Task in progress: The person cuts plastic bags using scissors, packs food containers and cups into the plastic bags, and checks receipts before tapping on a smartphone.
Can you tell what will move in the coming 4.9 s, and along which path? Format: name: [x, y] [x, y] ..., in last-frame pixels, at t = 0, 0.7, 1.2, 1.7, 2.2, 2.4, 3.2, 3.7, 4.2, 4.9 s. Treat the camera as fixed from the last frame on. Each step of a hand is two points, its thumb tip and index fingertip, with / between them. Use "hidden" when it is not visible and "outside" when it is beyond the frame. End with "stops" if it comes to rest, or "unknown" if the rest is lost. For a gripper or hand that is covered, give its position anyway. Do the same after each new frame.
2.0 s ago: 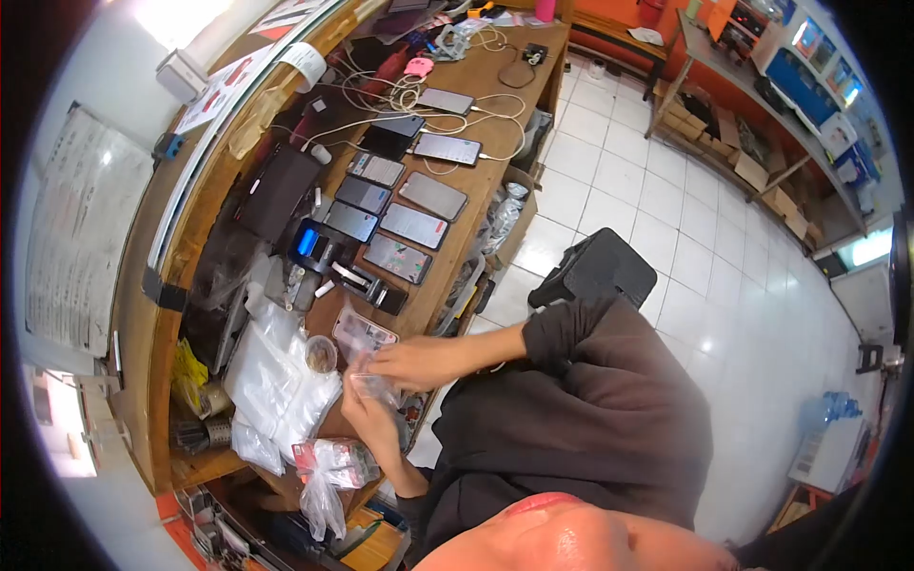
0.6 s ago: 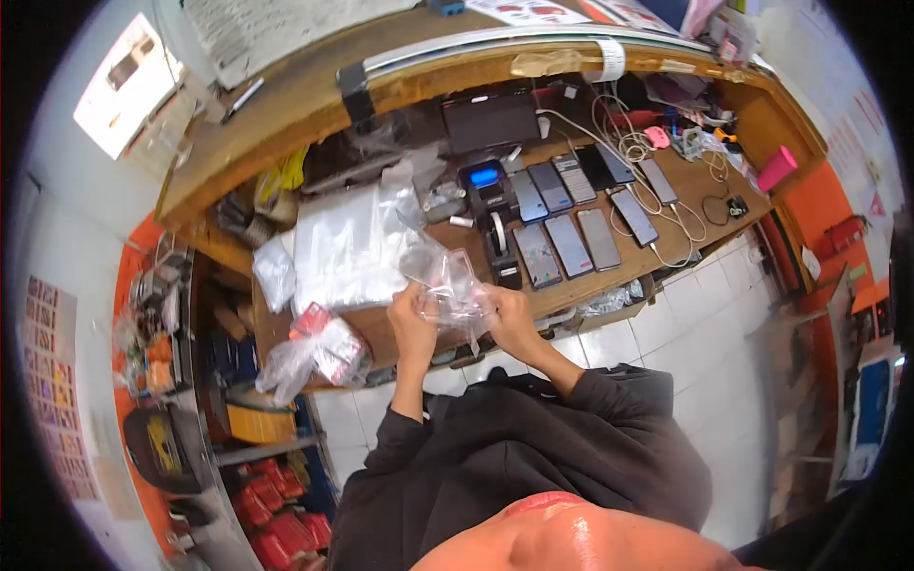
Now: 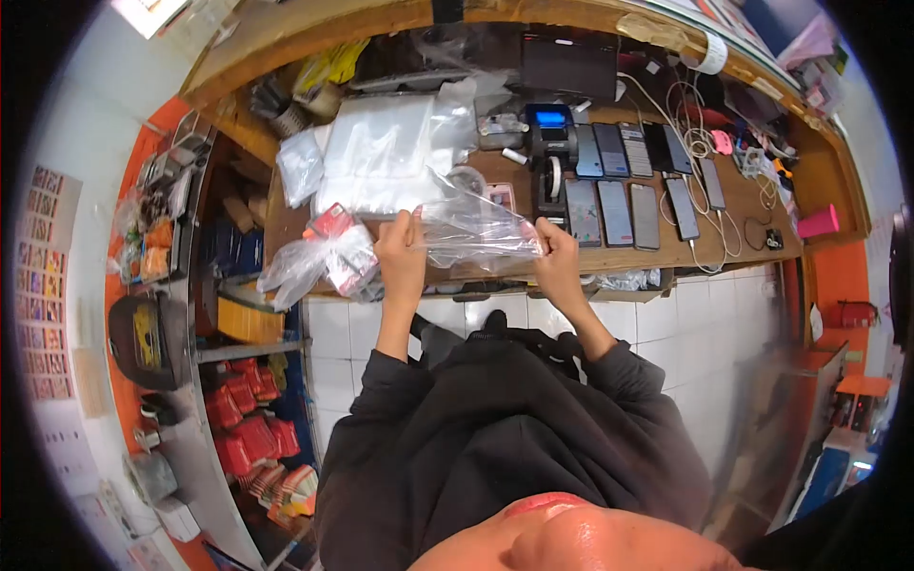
clear plastic bag: [478, 236] [452, 252] [445, 245] [430, 258] [431, 248] [437, 255] [409, 243] [421, 240] [416, 236] [412, 232]
plastic cup of brown drink: [466, 186] [466, 186] [466, 186] [466, 186] [450, 182] [411, 214] [413, 245] [428, 246] stops
left hand: [418, 222]/[411, 229] [418, 243]/[409, 241] [417, 241]/[413, 234] [408, 251]/[413, 233] [405, 247]/[404, 241] [413, 245]/[413, 240] [383, 245]/[382, 238] [404, 249]/[406, 244] [389, 249]/[400, 239] [390, 240]/[394, 231]
right hand: [520, 239]/[523, 246] [479, 242]/[490, 237] [461, 243]/[474, 245] [465, 267]/[456, 241] [443, 200]/[427, 164] [413, 215]/[398, 181] [419, 241]/[420, 211] [453, 232]/[459, 234] [453, 221]/[461, 222] [438, 222]/[433, 207]

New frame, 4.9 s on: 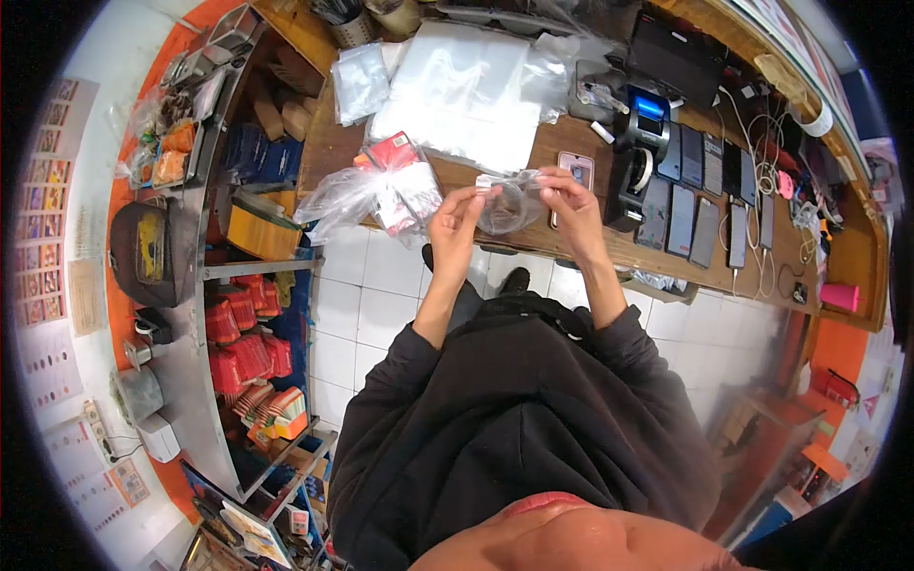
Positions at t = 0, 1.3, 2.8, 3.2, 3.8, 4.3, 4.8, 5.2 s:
left hand: [480, 200]/[487, 190] [497, 168]/[497, 173] [478, 164]/[473, 164] [505, 160]/[505, 164] [502, 163]/[501, 167] [515, 199]/[517, 193] [498, 191]/[503, 162] [496, 184]/[506, 163]
right hand: [538, 194]/[535, 175] [539, 177]/[535, 164] [723, 216]/[727, 213] [679, 188]/[675, 180] [509, 194]/[510, 168] [512, 162]/[506, 167] [507, 194]/[507, 192] [512, 205]/[510, 198]

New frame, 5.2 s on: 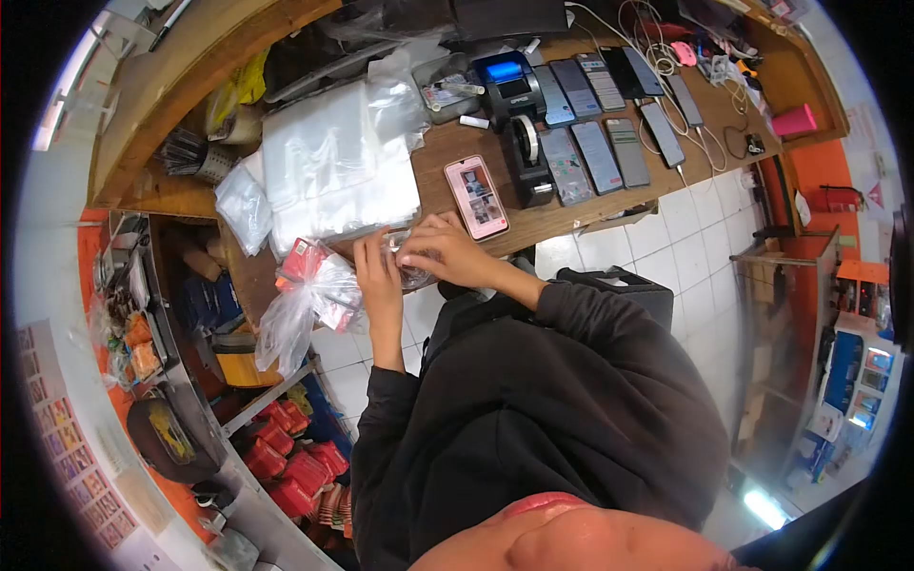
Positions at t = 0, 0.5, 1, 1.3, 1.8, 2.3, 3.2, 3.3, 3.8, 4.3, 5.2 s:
clear plastic bag: [404, 256] [413, 255] [413, 249] [412, 248] [401, 255] [397, 263] [397, 263] [396, 261] [400, 261] [398, 256] [356, 418]
plastic cup of brown drink: [408, 261] [408, 261] [408, 261] [408, 261] [408, 261] [408, 261] [408, 261] [408, 261] [408, 261] [408, 261] [366, 415]
left hand: [389, 252]/[385, 230] [410, 262]/[404, 253] [405, 251]/[400, 250] [403, 251]/[398, 250] [397, 252]/[390, 250] [360, 251]/[361, 258] [357, 256]/[357, 259] [358, 254]/[357, 254] [384, 247]/[383, 264] [403, 263]/[397, 253] [330, 431]/[346, 440]
right hand: [411, 265]/[407, 259] [464, 237]/[452, 231] [634, 139]/[636, 132] [606, 132]/[604, 127] [411, 255]/[423, 251] [437, 273]/[446, 273] [454, 266]/[462, 268] [449, 258]/[450, 258] [420, 253]/[431, 251] [405, 254]/[407, 253] [304, 327]/[279, 310]

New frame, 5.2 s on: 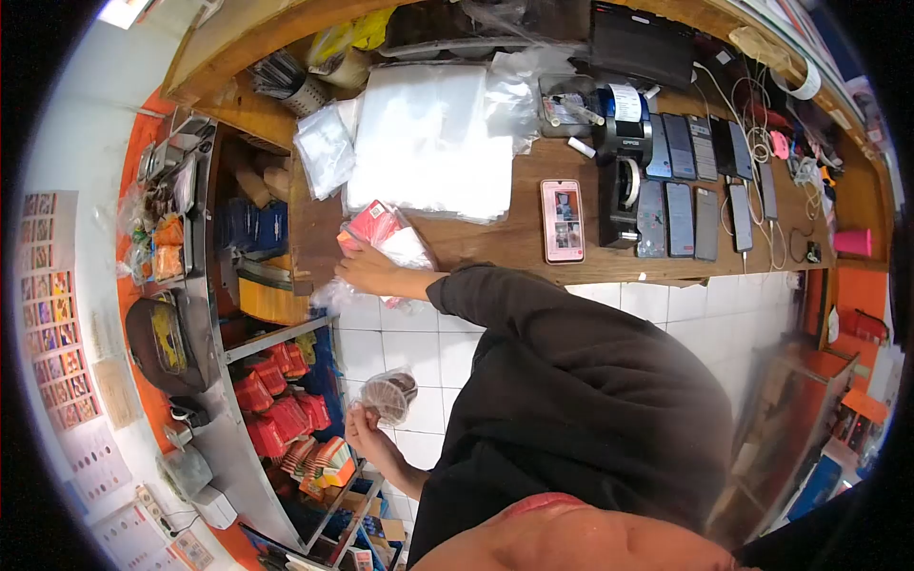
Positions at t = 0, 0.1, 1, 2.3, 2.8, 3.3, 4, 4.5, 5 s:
clear plastic bag: [386, 398] [388, 402] [393, 257] [392, 242] [390, 254] [385, 234] [401, 248] [391, 246] [391, 246]
plastic cup of brown drink: [390, 395] [393, 398] [395, 256] [396, 248] stops
tied bag of red food boxes: [386, 246] [388, 251] [476, 246] stops
left hand: [355, 404]/[368, 416] [348, 413]/[362, 426] [357, 264]/[362, 235] [382, 244]/[391, 234] [359, 234]/[363, 253] [353, 242]/[376, 212] [383, 249]/[383, 241] [362, 237]/[358, 231] [379, 237]/[374, 231]
right hand: [352, 289]/[333, 264] [355, 282]/[340, 262] [439, 218]/[450, 189] [554, 107]/[557, 109] [561, 96]/[564, 94] [470, 157]/[466, 150] [400, 231]/[404, 230] [393, 237]/[396, 239] [396, 217]/[398, 216]

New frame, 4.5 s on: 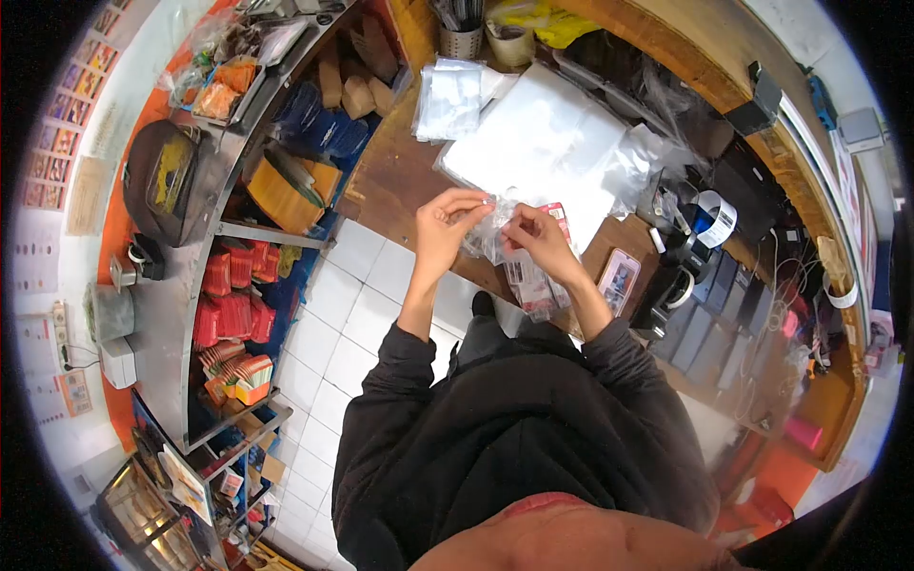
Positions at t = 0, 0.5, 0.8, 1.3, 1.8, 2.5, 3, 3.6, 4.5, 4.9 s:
long printed receipt with black header: [844, 297] [844, 297] [844, 297] [844, 297] [844, 297] [844, 297] [851, 301] [735, 320] [642, 363] [621, 361]
left hand: [485, 210]/[485, 201] [501, 219]/[502, 212] [491, 212]/[489, 207] [486, 205]/[482, 201] [491, 209]/[491, 206] [512, 211]/[502, 205] [516, 233]/[477, 205] [725, 332]/[723, 319] [648, 352]/[647, 352] [623, 338]/[618, 338]
right hand: [505, 225]/[506, 229] [523, 212]/[524, 212] [506, 210]/[505, 201] [501, 210]/[499, 202] [502, 207]/[497, 198] [525, 181]/[524, 178] [838, 286]/[839, 294] [725, 341]/[736, 337] [634, 371]/[622, 374] [625, 371]/[618, 369]

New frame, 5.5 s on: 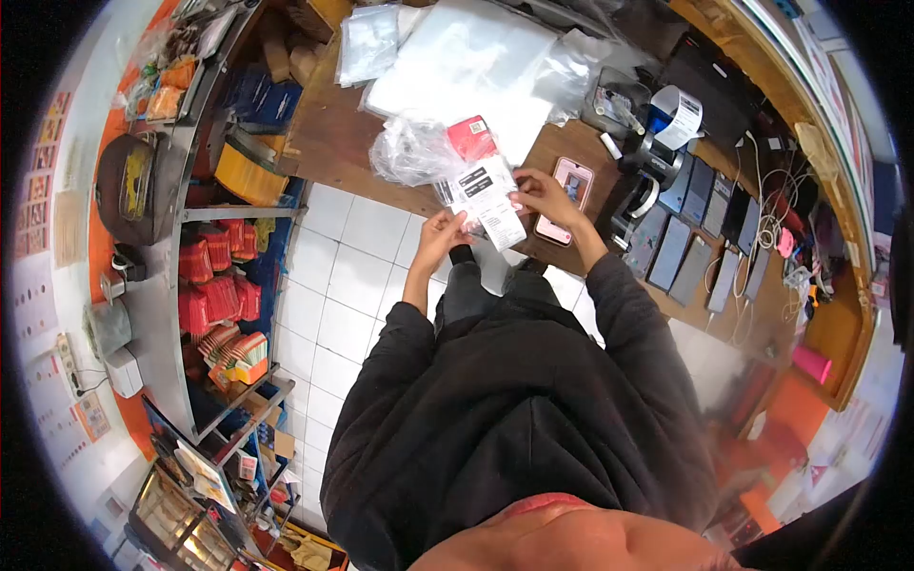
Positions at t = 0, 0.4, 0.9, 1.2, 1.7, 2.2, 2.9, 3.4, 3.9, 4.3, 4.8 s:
clear plastic bag: [403, 153] [403, 153] [416, 118] hidden hidden hidden hidden hidden hidden hidden hidden
plastic cup of brown drink: [400, 157] [400, 157] [413, 122] hidden hidden hidden hidden hidden hidden hidden hidden
tied bag of red food boxes: [473, 168] [473, 168] [501, 154] [811, 73] [808, 44] [812, 45] [812, 45] [812, 45] [812, 45] [812, 45] hidden
long printed receipt with black header: [487, 201] [489, 202] [514, 209] hidden [839, 78] [843, 77] [843, 77] [843, 77] [843, 77] [843, 77] hidden
curled white paper receipt: [680, 117] [680, 117] [680, 117] [680, 117] [680, 117] [680, 117] [680, 117] [680, 117] [680, 117] [681, 120] [732, 186]
left hand: [463, 216]/[462, 223] [407, 205]/[374, 182] [442, 148]/[395, 96] unknown
right hand: [513, 197]/[511, 180] [530, 178]/[513, 153] [522, 138]/[523, 125] unknown

